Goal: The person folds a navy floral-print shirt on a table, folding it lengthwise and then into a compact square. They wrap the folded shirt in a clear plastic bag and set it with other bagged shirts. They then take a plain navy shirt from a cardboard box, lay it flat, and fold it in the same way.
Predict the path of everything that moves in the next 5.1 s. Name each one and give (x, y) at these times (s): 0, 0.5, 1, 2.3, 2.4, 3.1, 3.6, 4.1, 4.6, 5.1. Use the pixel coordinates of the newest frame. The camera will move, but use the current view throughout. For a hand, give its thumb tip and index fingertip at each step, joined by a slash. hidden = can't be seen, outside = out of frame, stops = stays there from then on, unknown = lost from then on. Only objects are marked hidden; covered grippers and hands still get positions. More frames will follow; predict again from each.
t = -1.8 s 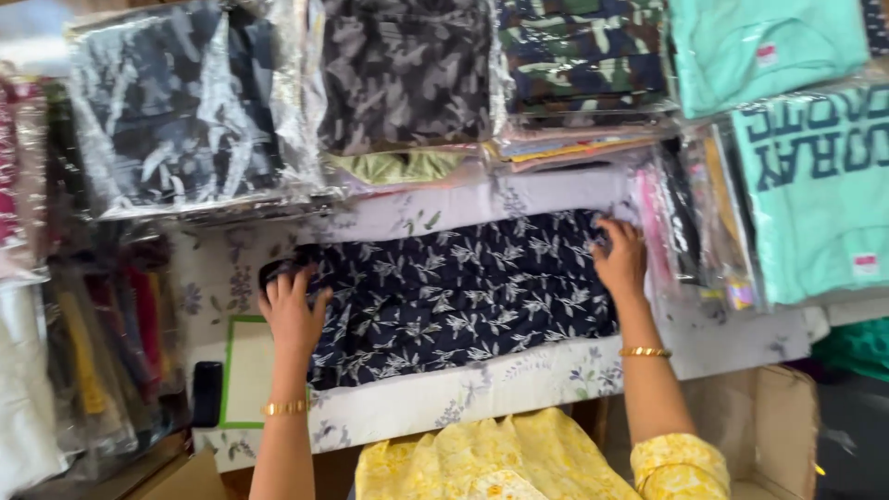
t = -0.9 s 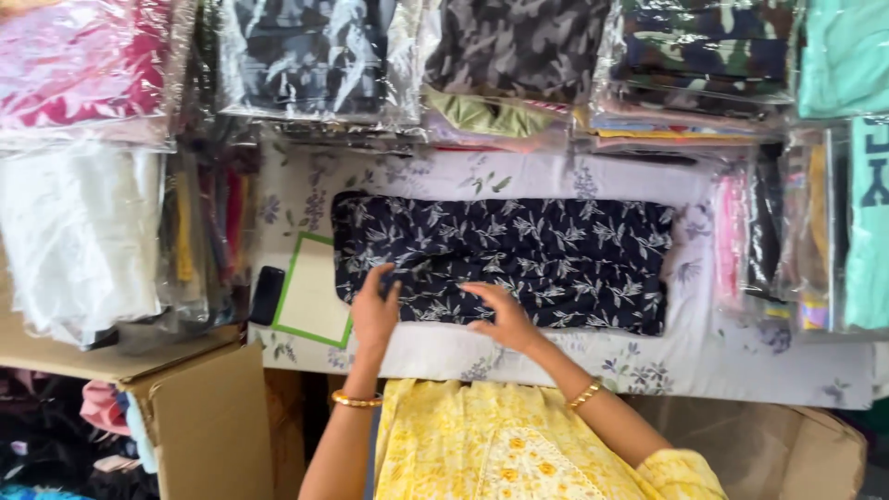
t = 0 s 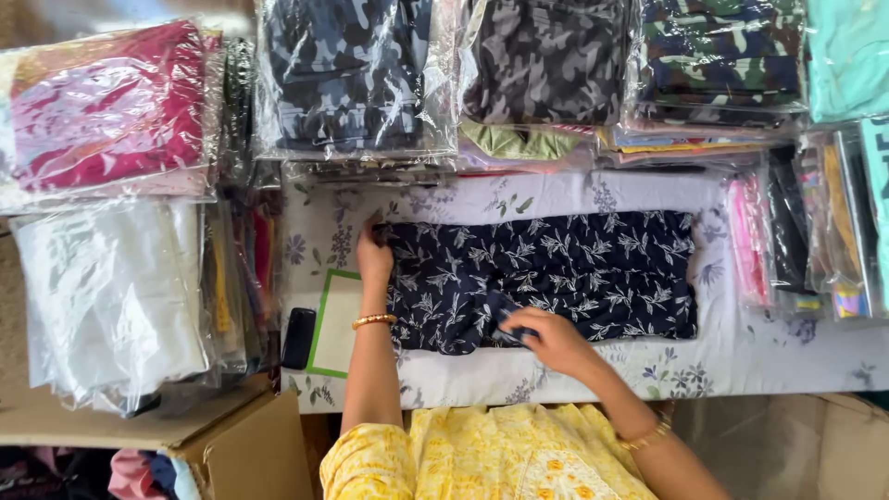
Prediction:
navy floral-print shirt: (539, 279) (511, 277) (524, 289) (523, 289) (524, 287) (527, 281) (532, 283) (534, 286) (532, 278) (540, 278)
left hand: (382, 239)/(376, 217) (416, 256)/(419, 251) (430, 269)/(423, 263) (425, 265)/(418, 260) (425, 263)/(419, 259) (430, 259)/(423, 254) (429, 257)/(423, 247) (421, 251)/(420, 234) (494, 283)/(473, 254) (507, 287)/(496, 253)
right hand: (523, 338)/(504, 328) (674, 349)/(667, 325) (708, 292)/(718, 280) (658, 294)/(655, 284) (683, 287)/(682, 278) (654, 254)/(655, 234) (657, 252)/(659, 242) (666, 247)/(676, 244) (661, 266)/(682, 247) (678, 266)/(697, 249)

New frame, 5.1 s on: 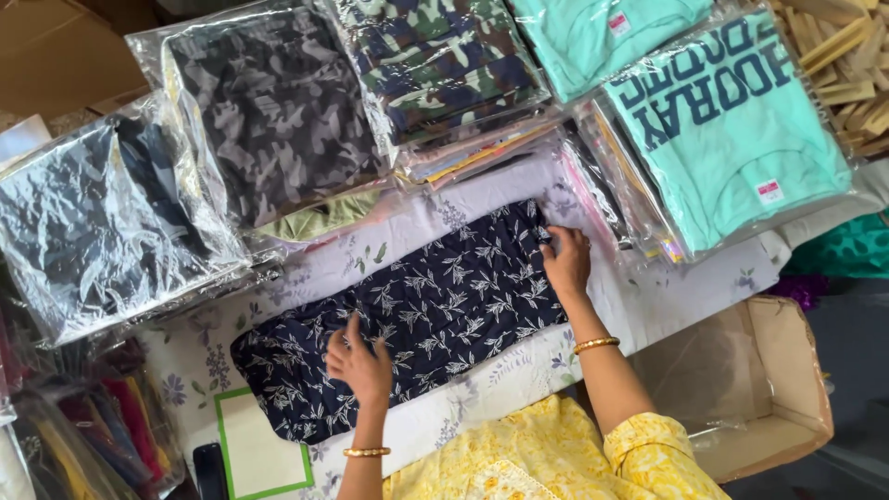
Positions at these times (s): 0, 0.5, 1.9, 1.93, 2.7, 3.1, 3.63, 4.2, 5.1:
navy floral-print shirt: (410, 319) (408, 320) (435, 319) (433, 320) (397, 338) (384, 349) (380, 353) (351, 386) (313, 400)
left hand: (382, 341)/(354, 316) (530, 308)/(534, 288) (552, 267)/(546, 227) (554, 273)/(541, 232) (473, 300)/(466, 299) (470, 319)/(452, 297) (452, 329)/(450, 311) (450, 400)/(391, 390) (293, 455)/(273, 454)
right hand: (541, 250)/(550, 230) (551, 268)/(560, 254) (555, 274)/(562, 261) (555, 272)/(562, 260) (493, 325)/(486, 304) (502, 326)/(492, 296) (471, 329)/(473, 296) (398, 340)/(371, 347) (250, 374)/(231, 366)

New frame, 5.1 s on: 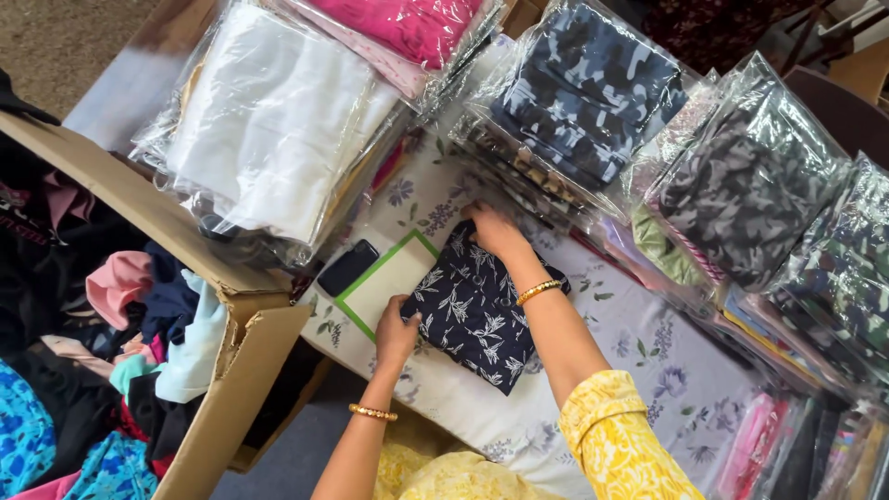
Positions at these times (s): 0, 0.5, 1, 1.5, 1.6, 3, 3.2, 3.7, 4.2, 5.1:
navy floral-print shirt: (483, 306) (524, 336) (661, 376) (612, 394) (599, 388) (590, 385) (600, 380) (593, 377) (603, 382) (609, 386)
left hand: (417, 314)/(404, 296) (474, 329)/(466, 317) (571, 373)/(596, 379) (569, 367)/(578, 353) (571, 361)/(569, 335) (591, 329)/(594, 306) (594, 326)/(601, 302) (546, 365)/(538, 350) (552, 381)/(548, 364) (586, 403)/(609, 374)
right hand: (471, 237)/(468, 217) (598, 330)/(602, 309) (700, 461)/(703, 455) (648, 442)/(663, 431) (636, 422)/(657, 416) (657, 370)/(667, 361) (668, 371)/(685, 363) (625, 424)/(628, 425) (635, 436)/(645, 424) (615, 413)/(638, 391)

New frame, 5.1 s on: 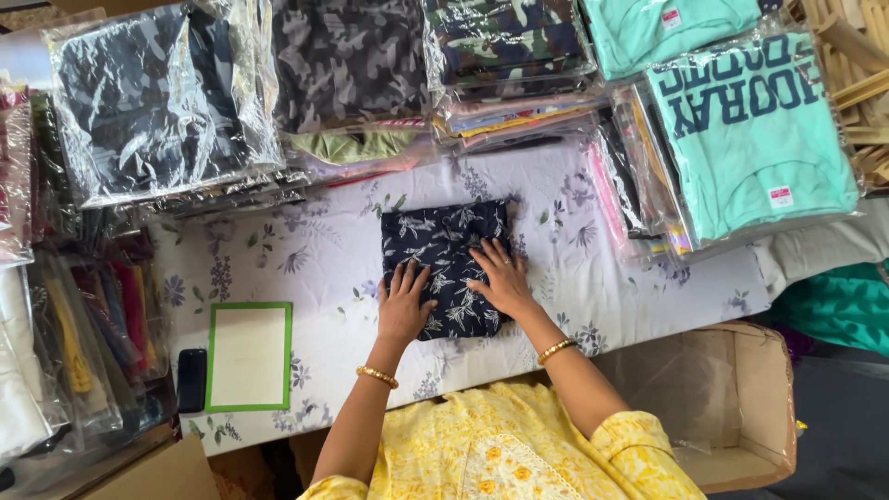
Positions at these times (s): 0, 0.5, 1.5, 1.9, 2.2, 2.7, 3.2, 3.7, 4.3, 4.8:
clear plastic bag: hidden hidden hidden hidden hidden hidden hidden (626, 366) (635, 372) (435, 310)
left hand: (434, 299)/(426, 264) (460, 250)/(453, 213) (442, 279)/(427, 243) (415, 381)/(412, 354) (374, 317)/(371, 307) (375, 299)/(363, 285) (397, 382)/(394, 366) (418, 400)/(420, 383) (417, 379)/(421, 363) (384, 359)/(381, 332)
right hand: (467, 282)/(472, 247) (466, 238)/(472, 203) (480, 250)/(487, 213) (517, 311)/(521, 286) (526, 322)/(529, 308) (587, 362)/(592, 354) (594, 382)/(635, 356) (599, 362)/(605, 355) (639, 343)/(637, 344) (396, 360)/(391, 312)

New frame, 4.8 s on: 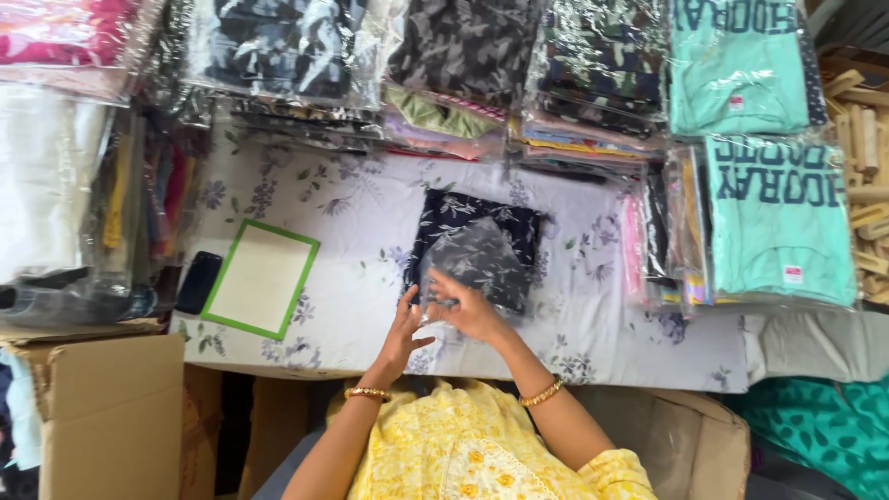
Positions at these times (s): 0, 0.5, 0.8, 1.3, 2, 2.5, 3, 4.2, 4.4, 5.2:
navy floral-print shirt: (475, 256) (475, 256) (475, 256) (475, 256) (475, 256) (475, 256) (475, 256) (482, 257) (487, 255) (507, 253)
clear plastic bag: (479, 275) (447, 274) (438, 268) (343, 272) (341, 200) stops
clear plastic bag: hidden hidden hidden hidden hidden (644, 437) (638, 382) hidden hidden hidden
left hand: (415, 306)/(414, 287) (406, 312)/(385, 284) (367, 283)/(353, 248) (316, 281)/(285, 269) (332, 312)/(282, 287) (369, 297)/(339, 259) (404, 278)/(396, 257) (350, 259)/(336, 222) (423, 278)/(428, 254) (508, 304)/(507, 272)
right hand: (432, 306)/(439, 265) (507, 308)/(513, 289) (520, 312)/(530, 292) (636, 382)/(649, 375) (570, 417)/(610, 408) (593, 419)/(601, 422) (632, 365)/(645, 356) (511, 278)/(533, 267) (508, 280)/(524, 266) (502, 279)/(511, 261)

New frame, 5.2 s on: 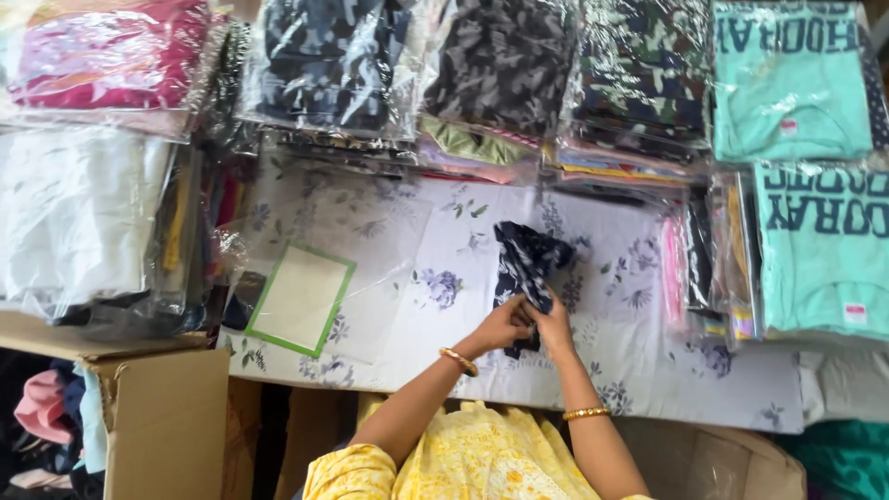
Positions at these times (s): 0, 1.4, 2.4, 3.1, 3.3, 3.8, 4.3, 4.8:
navy floral-print shirt: (528, 278) (572, 302) (557, 302) (544, 298) (551, 301) (555, 304) (555, 312) (489, 320)
clear plastic bag: (326, 264) (346, 259) (357, 269) (353, 265) (354, 264) (357, 266) (366, 269) (357, 265)
left hand: (528, 332)/(528, 297) (440, 288)/(405, 254) (435, 306)/(431, 304) (431, 275)/(433, 281) (435, 278)/(432, 280) (437, 275)/(445, 283) (458, 304)/(455, 304) (448, 287)/(449, 280)
right hand: (522, 305)/(532, 285) (576, 323)/(592, 296) (563, 323)/(576, 295) (553, 326)/(566, 293) (559, 326)/(572, 294) (566, 329)/(580, 297) (565, 335)/(581, 305) (527, 360)/(518, 328)

